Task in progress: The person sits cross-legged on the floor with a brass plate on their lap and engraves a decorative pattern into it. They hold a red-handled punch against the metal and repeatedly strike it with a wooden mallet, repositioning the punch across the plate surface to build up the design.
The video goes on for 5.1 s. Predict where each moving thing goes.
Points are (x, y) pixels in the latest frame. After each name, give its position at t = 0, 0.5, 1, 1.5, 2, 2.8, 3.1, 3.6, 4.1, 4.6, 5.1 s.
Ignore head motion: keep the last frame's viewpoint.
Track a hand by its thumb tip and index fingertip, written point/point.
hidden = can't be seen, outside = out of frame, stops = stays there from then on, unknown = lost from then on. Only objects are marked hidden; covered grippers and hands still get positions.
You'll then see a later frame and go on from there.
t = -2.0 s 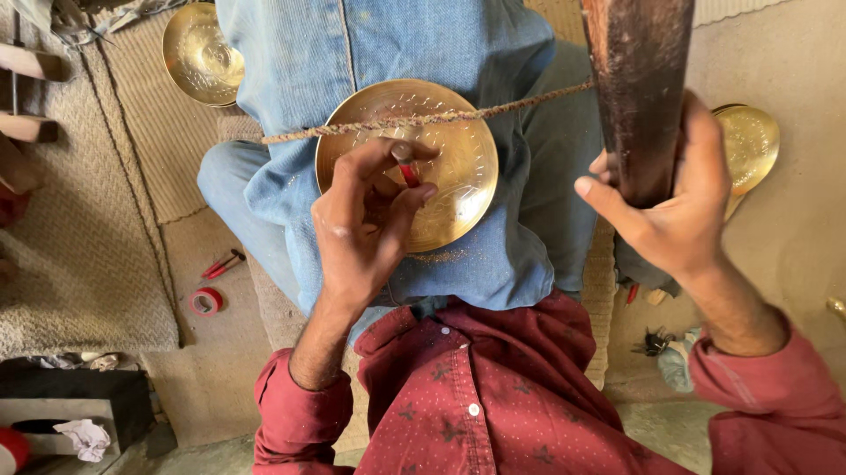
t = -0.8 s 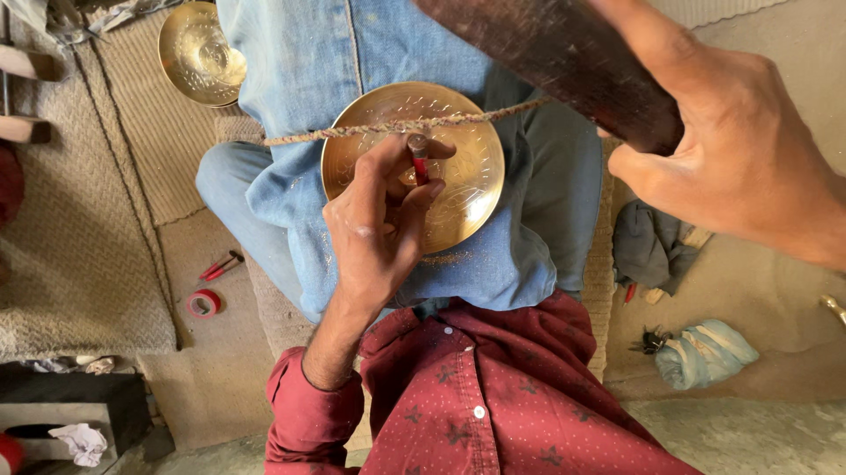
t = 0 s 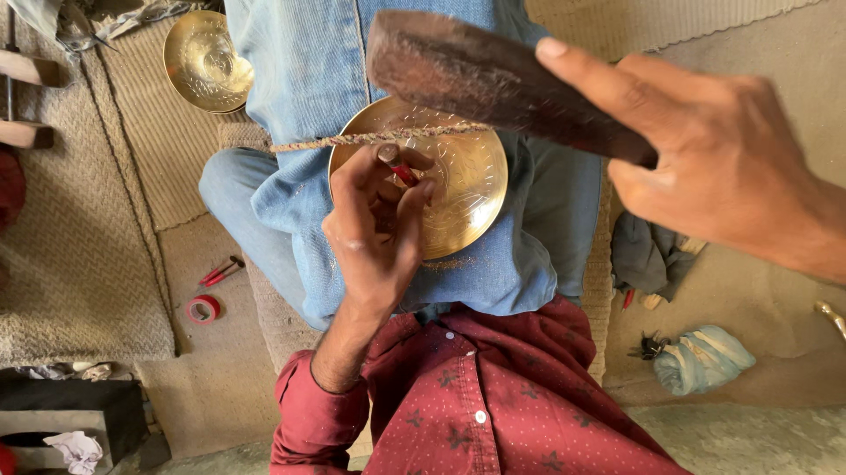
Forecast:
red-handled metal punch: (400, 169) (413, 179) (392, 178) (398, 189) (397, 183) (401, 181) (407, 190) (404, 182) (399, 184) (421, 160) (428, 153)
dark wooden mallet: (522, 90) (534, 78) (530, 109) (520, 119) (481, 94) (479, 96) (507, 127) (482, 86) (517, 122) (542, 111) (668, 50)
left hand: (423, 182)/(383, 147) (431, 190)/(398, 156) (415, 189)/(367, 161) (417, 197)/(372, 172) (416, 194)/(377, 168) (418, 194)/(380, 167) (417, 192)/(387, 172) (415, 196)/(381, 167) (411, 192)/(371, 163) (442, 169)/(400, 144) (449, 169)/(417, 128)
right hand: (622, 144)/(539, 50) (653, 104)/(600, 32) (631, 120)/(503, 74) (624, 100)/(488, 91) (603, 140)/(492, 46) (631, 113)/(487, 82) (611, 130)/(483, 66) (606, 126)/(489, 34) (613, 115)/(470, 71) (652, 113)/(537, 73) (647, 118)/(557, 36)

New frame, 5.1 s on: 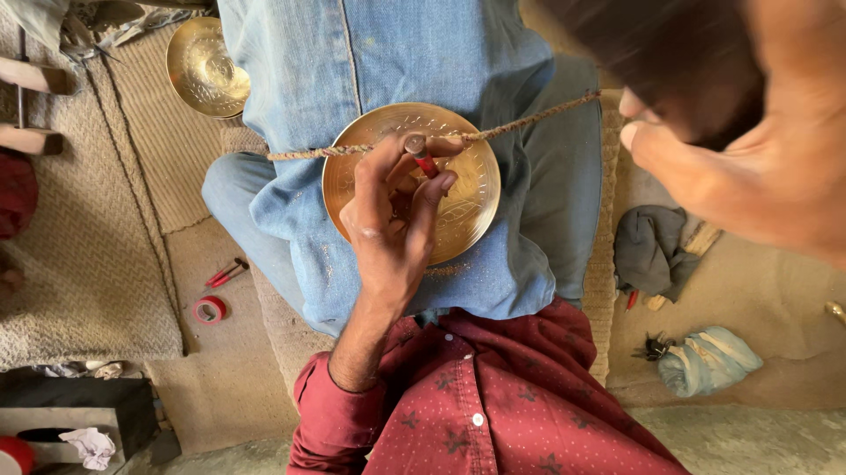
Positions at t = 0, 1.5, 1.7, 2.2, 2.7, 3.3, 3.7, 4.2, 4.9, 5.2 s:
red-handled metal punch: (424, 160) (440, 163) (440, 163) (405, 165) (419, 185) (413, 188) (415, 188) stops
dark wooden mallet: (661, 59) (545, 61) (541, 72) (518, 92) (546, 122) (546, 125) (508, 121) (510, 127) (501, 79) (522, 132)
left hand: (446, 174)/(413, 136) (453, 177)/(427, 133) (450, 178)/(428, 136) (433, 179)/(396, 150) (443, 200)/(406, 166) (439, 199)/(394, 167) stops
right hand: (642, 125)/(548, 48) (660, 127)/(546, 49) (666, 133)/(545, 64) (648, 143)/(539, 53) (663, 144)/(558, 85) (652, 132)/(534, 94) (647, 142)/(513, 99) (631, 140)/(498, 62) (641, 139)/(512, 73) (635, 149)/(505, 66)

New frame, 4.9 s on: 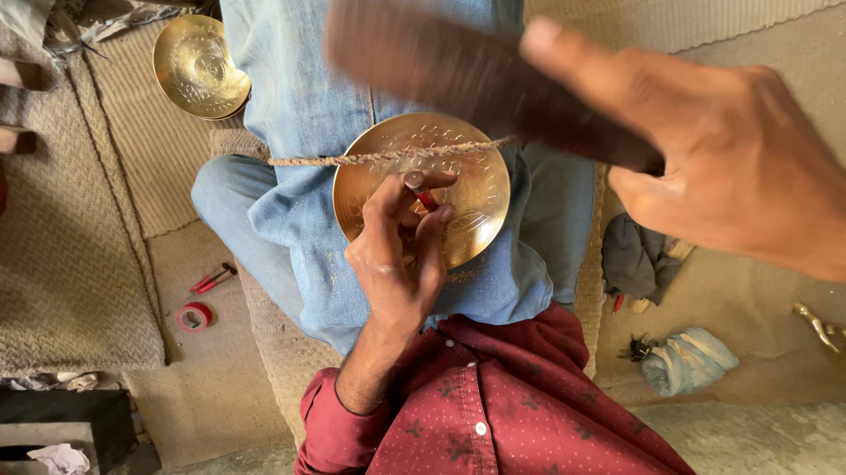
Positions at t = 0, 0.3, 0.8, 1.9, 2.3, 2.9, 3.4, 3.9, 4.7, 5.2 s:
red-handled metal punch: (423, 194) (423, 197) (420, 204) (378, 163) (381, 185) (394, 189) (391, 186) (393, 187) (395, 189) (380, 194)
dark wooden mallet: (509, 90) (530, 141) (534, 149) (674, 116) (653, 66) (482, 108) (428, 99) (495, 117) (484, 111) (509, 116)
left hand: (441, 208)/(402, 178) (441, 208)/(402, 177) (435, 209)/(396, 186) (408, 171)/(359, 152) (409, 186)/(357, 177) (412, 194)/(364, 180) (410, 193)/(364, 184) (409, 194)/(373, 187) (403, 198)/(359, 182) (408, 201)/(352, 188)
right hand: (641, 150)/(523, 84) (636, 160)/(518, 78) (632, 160)/(516, 91) (567, 204)/(606, 180) (604, 172)/(663, 99) (572, 107)/(433, 88) (575, 108)/(413, 68) (588, 96)/(409, 73) (600, 85)/(425, 58) (614, 106)/(437, 84)

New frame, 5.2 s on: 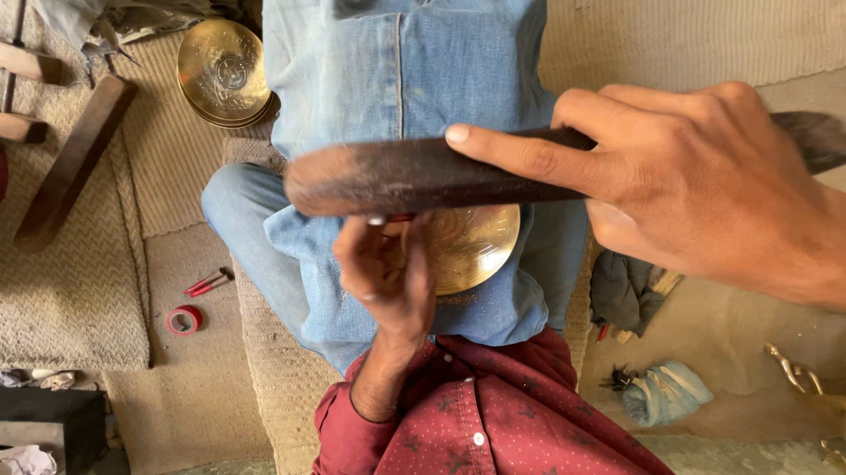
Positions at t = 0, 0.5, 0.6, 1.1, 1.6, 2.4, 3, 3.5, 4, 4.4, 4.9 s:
red-handled metal punch: (395, 218) (401, 204) (401, 203) (397, 208) (394, 203) (394, 203) (342, 221) (318, 185) (366, 157) (370, 164) (363, 161)
dark wooden mallet: (522, 166) (482, 104) (453, 51) (543, 140) (469, 118) (505, 139) (501, 146) (580, 290) (570, 331) stops
left hand: (419, 225)/(371, 211) (422, 209)/(382, 191) (420, 209)/(381, 187) (416, 206)/(369, 201) (418, 208)/(373, 195) (412, 208)/(369, 195) (373, 222)/(316, 216) (322, 193)/(306, 169) (362, 175)/(360, 145) (366, 184)/(366, 149) (362, 182)/(361, 143)
right hand: (609, 165)/(466, 137) (617, 120)/(539, 54) (620, 127)/(565, 32) (617, 148)/(469, 102) (599, 154)/(470, 88) (606, 152)/(471, 85) (596, 153)/(557, 98) (565, 272)/(571, 244) (535, 198)/(537, 192) (513, 190)/(529, 198) (492, 247)/(509, 251)

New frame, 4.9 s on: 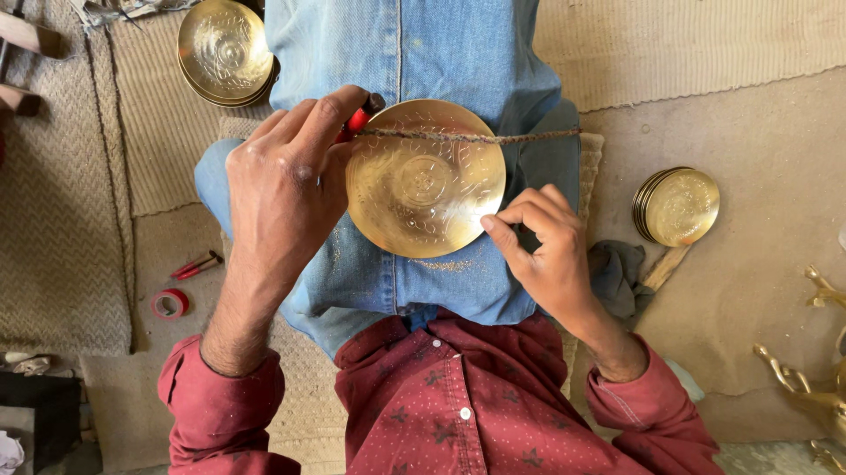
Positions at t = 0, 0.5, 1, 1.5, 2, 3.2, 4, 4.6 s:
red-handled metal punch: (360, 117) (357, 123) (362, 120) (441, 195) (455, 208) stops
dark wooden mallet: (561, 291) (561, 291) (570, 281) (575, 275) (680, 199) (550, 198) (534, 214) (533, 213)
left hand: (357, 142)/(358, 96) (347, 147)/(355, 99) (347, 136)/(363, 102) (431, 224)/(441, 171) (436, 235)/(464, 189) stops
right hand: (485, 220)/(501, 225) (498, 180)/(516, 190) (488, 206)/(504, 216) (590, 266)/(573, 225) (618, 264)/(637, 230) (563, 264)/(587, 190) (568, 260)/(593, 189) (561, 261)/(585, 193)

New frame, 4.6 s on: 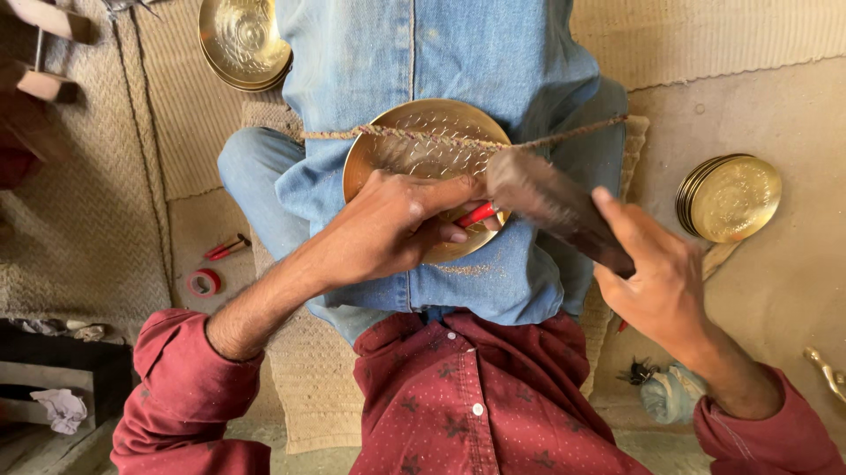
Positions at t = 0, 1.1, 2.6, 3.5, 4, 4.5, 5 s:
red-handled metal punch: (478, 212) (483, 213) (467, 196) (412, 203) (409, 202) (413, 207) (411, 199)
dark wooden mallet: (562, 211) (568, 210) (598, 195) (548, 143) (622, 84) (579, 168) (519, 111)
left hand: (461, 237)/(491, 186) (467, 243)/(487, 197) (461, 217)/(475, 170) (424, 219)/(403, 186) (420, 220)/(393, 182) (422, 215)/(397, 175) (422, 219)/(398, 184)
right hand: (591, 261)/(623, 189) (592, 265)/(645, 191) (583, 252)/(621, 188) (569, 219)/(614, 118) (592, 184)/(629, 50) (615, 193)/(521, 101) (614, 187)/(538, 89)

